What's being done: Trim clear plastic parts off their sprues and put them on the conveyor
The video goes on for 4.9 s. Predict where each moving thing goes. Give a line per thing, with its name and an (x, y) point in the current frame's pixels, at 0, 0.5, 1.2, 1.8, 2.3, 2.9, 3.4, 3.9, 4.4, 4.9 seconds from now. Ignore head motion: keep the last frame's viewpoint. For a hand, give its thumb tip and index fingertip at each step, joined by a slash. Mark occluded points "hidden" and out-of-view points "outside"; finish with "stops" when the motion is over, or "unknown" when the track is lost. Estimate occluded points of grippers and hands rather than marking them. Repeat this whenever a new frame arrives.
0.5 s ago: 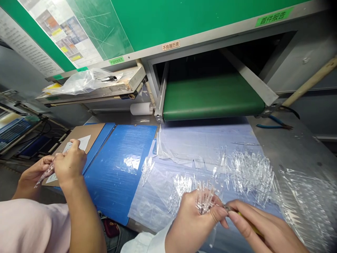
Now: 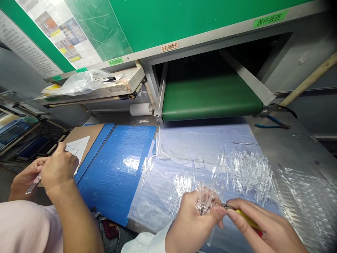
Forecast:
yellow utility knife: hidden hidden (224, 207) (231, 198) (234, 206) (237, 216) (237, 216) (225, 210) (218, 206) (230, 198)
bunch of clear plastic parts: (204, 199) (202, 199) (187, 191) (202, 204) (201, 196) (202, 198) (203, 199) (203, 201) (184, 190) (200, 204)
clear plastic part: (216, 216) (209, 233) (205, 206) hidden hidden hidden hidden hidden hidden hidden
clear plastic part: hidden hidden hidden (214, 210) (208, 214) (214, 207) (215, 207) (205, 207) (199, 206) hidden
left hand: (227, 205)/(221, 218) (228, 211)/(221, 224) (197, 182)/(197, 184) (218, 198)/(228, 207) (221, 200)/(220, 206) (220, 203)/(217, 212) (220, 202)/(218, 213) (219, 208)/(216, 223) (193, 182)/(192, 181) (216, 197)/(223, 201)

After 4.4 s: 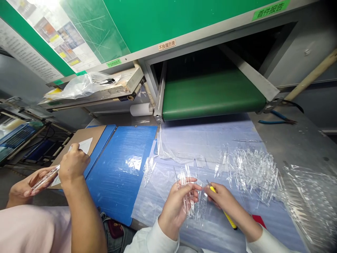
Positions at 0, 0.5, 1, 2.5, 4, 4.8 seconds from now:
yellow utility knife: (222, 205) (233, 198) (233, 194) hidden (241, 199) (235, 198)
bunch of clear plastic parts: (186, 190) (202, 204) (199, 198) (201, 203) (199, 204) (200, 198)
clear plastic part: hidden hidden hidden hidden (219, 210) (212, 214)
left hand: (195, 182)/(195, 180) (219, 197)/(225, 201) (220, 199)/(217, 201) (220, 209)/(219, 220) (214, 193)/(219, 201) (224, 199)/(220, 201)
right hand: (200, 184)/(203, 189) (210, 176)/(219, 189) (217, 187)/(217, 193) unknown

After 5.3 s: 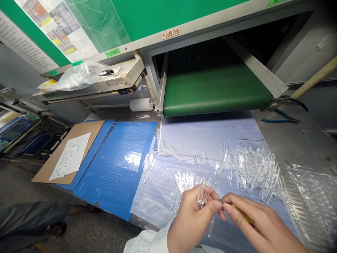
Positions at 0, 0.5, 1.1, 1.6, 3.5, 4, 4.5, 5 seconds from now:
yellow utility knife: (241, 213) (243, 214) (238, 205) (236, 199) hidden hidden (249, 185) (219, 186)
bunch of clear plastic parts: (203, 197) (205, 199) (202, 204) (202, 201) (161, 178) (162, 178) (160, 178) (187, 195)
clear plastic part: (215, 212) (216, 213) (215, 211) (214, 209) (220, 184) (213, 185) (214, 193) hidden
left hand: (222, 198)/(220, 206) (222, 201)/(222, 211) (222, 213)/(219, 218) (219, 205)/(216, 201) (193, 181)/(184, 180) (187, 183)/(182, 176) (169, 165)/(169, 164) (196, 182)/(202, 185)

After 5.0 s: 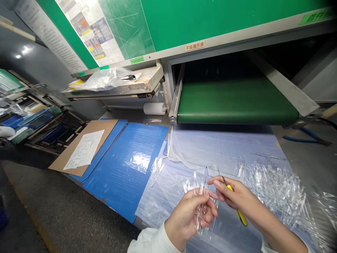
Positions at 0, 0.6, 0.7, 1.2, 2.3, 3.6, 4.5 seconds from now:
yellow utility knife: (235, 202) (243, 208) (244, 209) (244, 215) hidden (237, 211) (248, 211)
bunch of clear plastic parts: (200, 206) (206, 213) (206, 214) (204, 204) (204, 214) (208, 221) (206, 207)
left hand: (211, 193)/(216, 198) (219, 194)/(222, 207) (221, 196)/(227, 213) (229, 209)/(224, 209) (225, 223)/(222, 229) (222, 203)/(231, 210) (221, 200)/(226, 206)
right hand: (209, 180)/(209, 188) (222, 181)/(234, 198) (221, 181)/(234, 198) (228, 206)/(230, 224) (264, 190)/(262, 194) (210, 183)/(216, 197) (221, 182)/(229, 197)

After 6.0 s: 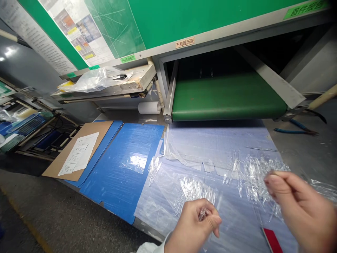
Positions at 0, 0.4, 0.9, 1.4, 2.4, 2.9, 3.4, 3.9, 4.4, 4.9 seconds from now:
yellow utility knife: (240, 209) (239, 206) (231, 206) (233, 209) (238, 216) (222, 199) (213, 188) (230, 199) (231, 213) (230, 213)
bunch of clear plastic parts: (203, 213) (196, 201) (200, 216) (203, 211) (201, 208) (201, 222) hidden hidden hidden hidden
clear plastic part: hidden hidden (206, 205) (215, 218) (214, 211) hidden hidden hidden hidden hidden
left hand: (220, 214)/(218, 222) (210, 196)/(209, 199) (209, 193)/(217, 206) (223, 203)/(226, 212) (217, 206)/(217, 217) (214, 219)/(215, 231) (190, 185)/(193, 191) (217, 203)/(221, 208) (215, 201)/(212, 203) (212, 197)/(211, 204)
right hand: (251, 184)/(248, 185) (214, 184)/(221, 197) (206, 183)/(210, 193) unknown

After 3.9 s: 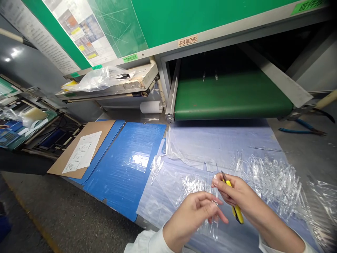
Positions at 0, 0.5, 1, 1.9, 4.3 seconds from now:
yellow utility knife: (233, 199) (235, 212) (233, 212) hidden hidden
left hand: (220, 202)/(224, 207) (218, 200)/(216, 202) (215, 196)/(214, 203) (219, 206)/(216, 218) unknown
right hand: (209, 175)/(216, 190) (218, 204)/(223, 222) (218, 205)/(221, 222) (246, 189)/(247, 204) unknown

